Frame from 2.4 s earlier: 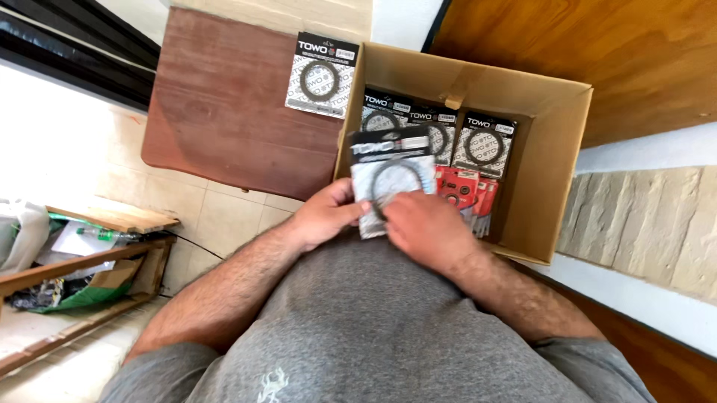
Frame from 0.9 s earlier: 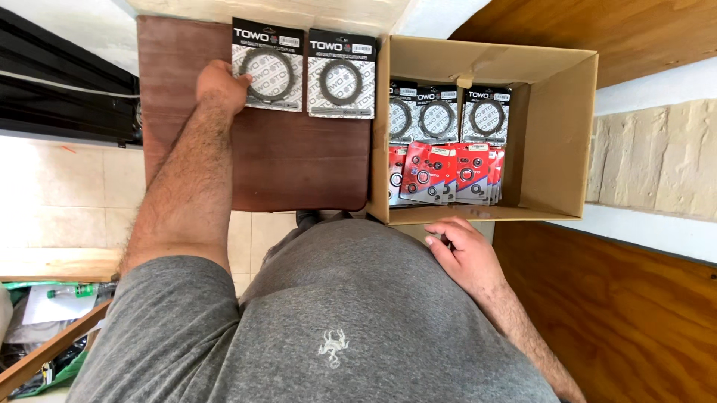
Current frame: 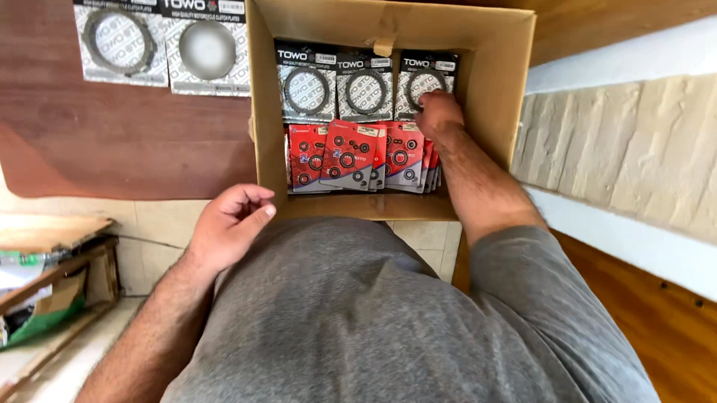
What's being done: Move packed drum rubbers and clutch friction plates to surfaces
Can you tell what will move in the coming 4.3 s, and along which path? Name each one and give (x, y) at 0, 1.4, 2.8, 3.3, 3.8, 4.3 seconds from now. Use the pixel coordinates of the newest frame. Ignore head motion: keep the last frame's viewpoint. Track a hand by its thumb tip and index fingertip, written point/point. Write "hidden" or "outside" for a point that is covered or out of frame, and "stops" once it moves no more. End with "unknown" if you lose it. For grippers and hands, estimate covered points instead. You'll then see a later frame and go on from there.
TOWO clutch plate pack: (426, 85) (248, 156) (122, 35) stops
left hand: (269, 209)/(270, 193) (233, 180)/(226, 161) (102, 41)/(86, 42) (141, 97)/(131, 90) (280, 199)/(278, 185) (287, 199)/(280, 182)
right hand: (415, 117)/(418, 106) (295, 233)/(299, 222) (277, 258)/(274, 255) (338, 218)/(338, 210) (337, 115)/(347, 99) (333, 97)/(340, 92)

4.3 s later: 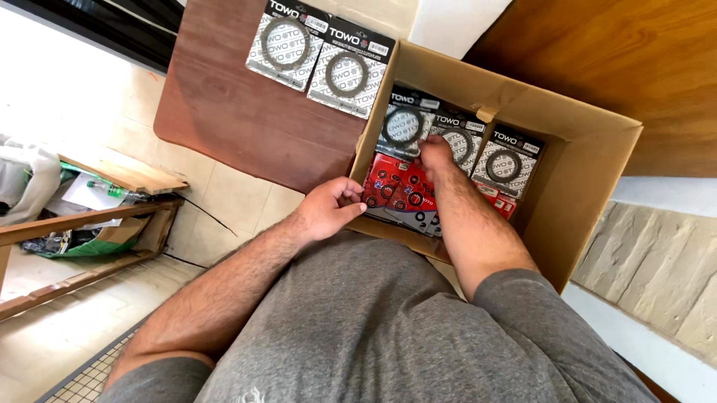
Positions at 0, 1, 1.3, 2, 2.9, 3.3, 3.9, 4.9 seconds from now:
TOWO clutch plate pack: (455, 143) (307, 135) (211, 51) (235, 25) (215, 26) stops
TOWO clutch plate pack: hidden (445, 144) (445, 144) (445, 144) (451, 141) (455, 142) (423, 151) (201, 72)
left hand: (361, 210)/(360, 194) (274, 153)/(277, 143) (191, 69)/(191, 68) (211, 32)/(198, 35) (299, 197)/(305, 181) (296, 216)/(299, 203) (335, 210)/(338, 198) (183, 90)/(184, 84)
right hand: (420, 142)/(428, 139) (340, 208)/(341, 190) (320, 211)/(321, 197) (312, 216)/(315, 213) (411, 149)/(428, 145) (413, 151)/(416, 153) (442, 165)/(442, 157) (308, 216)/(307, 201)

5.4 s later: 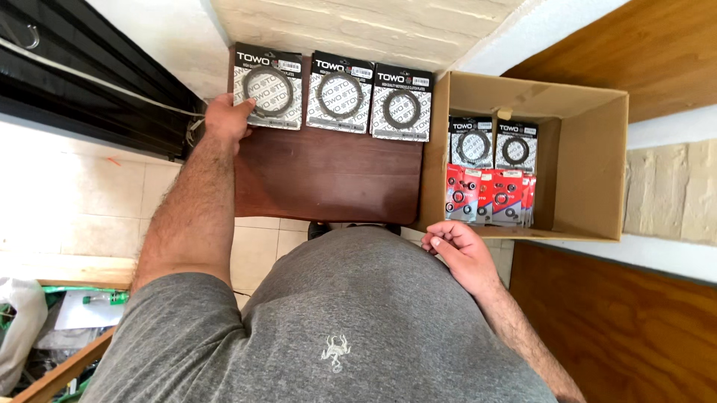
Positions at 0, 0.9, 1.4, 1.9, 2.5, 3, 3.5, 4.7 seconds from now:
TOWO clutch plate pack: (268, 87) (272, 82) (288, 89) stops
TOWO clutch plate pack: (515, 147) (515, 147) (515, 147) (511, 143) (512, 142) (549, 152) (440, 204) (398, 172)
left hand: (257, 98)/(246, 98) (264, 121)/(257, 103) (365, 161)/(357, 139) (457, 222)/(454, 207) (470, 226)/(459, 210) (470, 222)/(460, 205) (433, 208)/(429, 193) (390, 192)/(382, 185)
right hand: (434, 240)/(429, 228) (440, 237)/(435, 225) (510, 206)/(505, 201) (510, 160)/(517, 158) (522, 148)/(524, 150) (572, 163)/(574, 165) (490, 235)/(481, 219) (514, 162)/(513, 160)

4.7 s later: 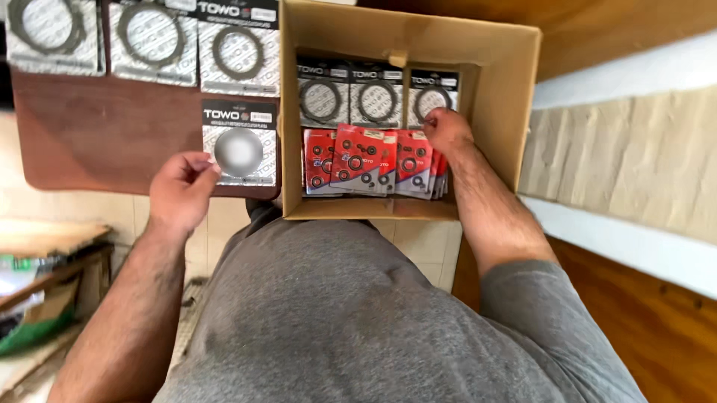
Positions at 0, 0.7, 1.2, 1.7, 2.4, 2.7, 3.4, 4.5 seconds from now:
TOWO clutch plate pack: (376, 97) (375, 89) (358, 140) (230, 174) (238, 146) stops
TOWO clutch plate pack: (432, 97) (432, 97) (432, 97) (432, 97) (432, 97) (432, 97) (432, 98) (326, 176)
left hand: (215, 169)/(208, 159) (255, 220)/(249, 203) (268, 199)/(276, 183) (208, 190)/(207, 177) (217, 159)/(207, 156) (210, 157)/(193, 151) (275, 234)/(271, 216) (303, 207)/(300, 191)
right hand: (423, 124)/(425, 121) (377, 117)/(378, 113) (368, 179)/(366, 167) (274, 228)/(275, 211) (364, 249)/(362, 241) (390, 205)/(391, 198) (426, 121)/(428, 119) (330, 219)/(339, 213)

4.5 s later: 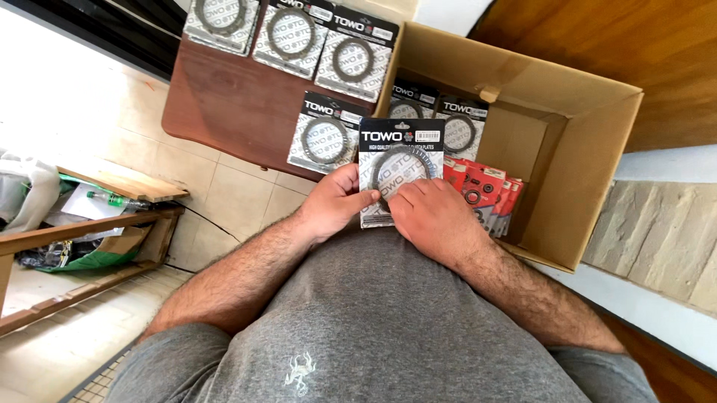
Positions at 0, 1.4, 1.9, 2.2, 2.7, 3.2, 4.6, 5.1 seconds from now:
TOWO clutch plate pack: (400, 171) (267, 108) (269, 104) (269, 104) (269, 104) (269, 104) hidden hidden
TOWO clutch plate pack: (460, 129) (460, 129) (456, 127) (453, 132) (480, 134) (488, 137) (254, 103) (268, 105)
left hand: (370, 195)/(372, 181) (250, 114)/(239, 102) (327, 189)/(333, 174) (329, 206)/(330, 191) (357, 201)/(359, 185) (361, 202)/(365, 188) (245, 111)/(239, 105) (249, 108)/(237, 99)
right hand: (394, 210)/(404, 206) (398, 216)/(406, 212) (473, 147)/(474, 150) (464, 138)/(471, 145) (491, 140)/(495, 139) (505, 150)/(506, 143) (343, 202)/(342, 184) (363, 201)/(363, 185)

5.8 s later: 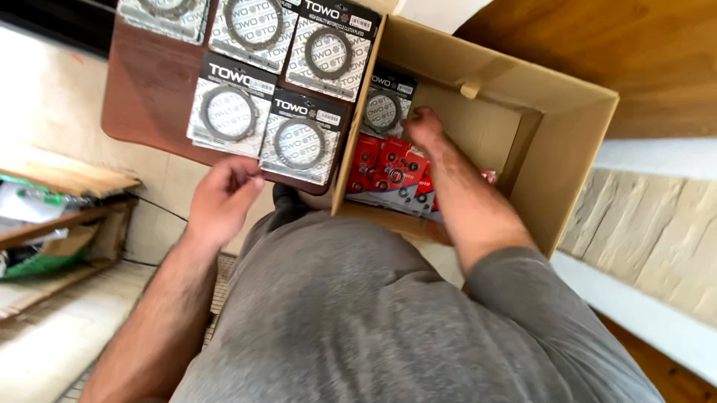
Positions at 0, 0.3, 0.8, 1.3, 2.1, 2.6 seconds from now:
TOWO clutch plate pack: (385, 105) (386, 103) (394, 109) (430, 130) (158, 185) (127, 86)
left hand: (259, 181)/(253, 169) (271, 229)/(269, 212) (301, 228)/(296, 210) (321, 206)/(319, 183) (197, 185)/(188, 159) (123, 88)/(117, 74)
right hand: (402, 121)/(412, 112) (391, 107)/(405, 101) (402, 123)/(410, 108) (433, 146)/(453, 123) (261, 205)/(278, 178) (283, 222)/(287, 208)

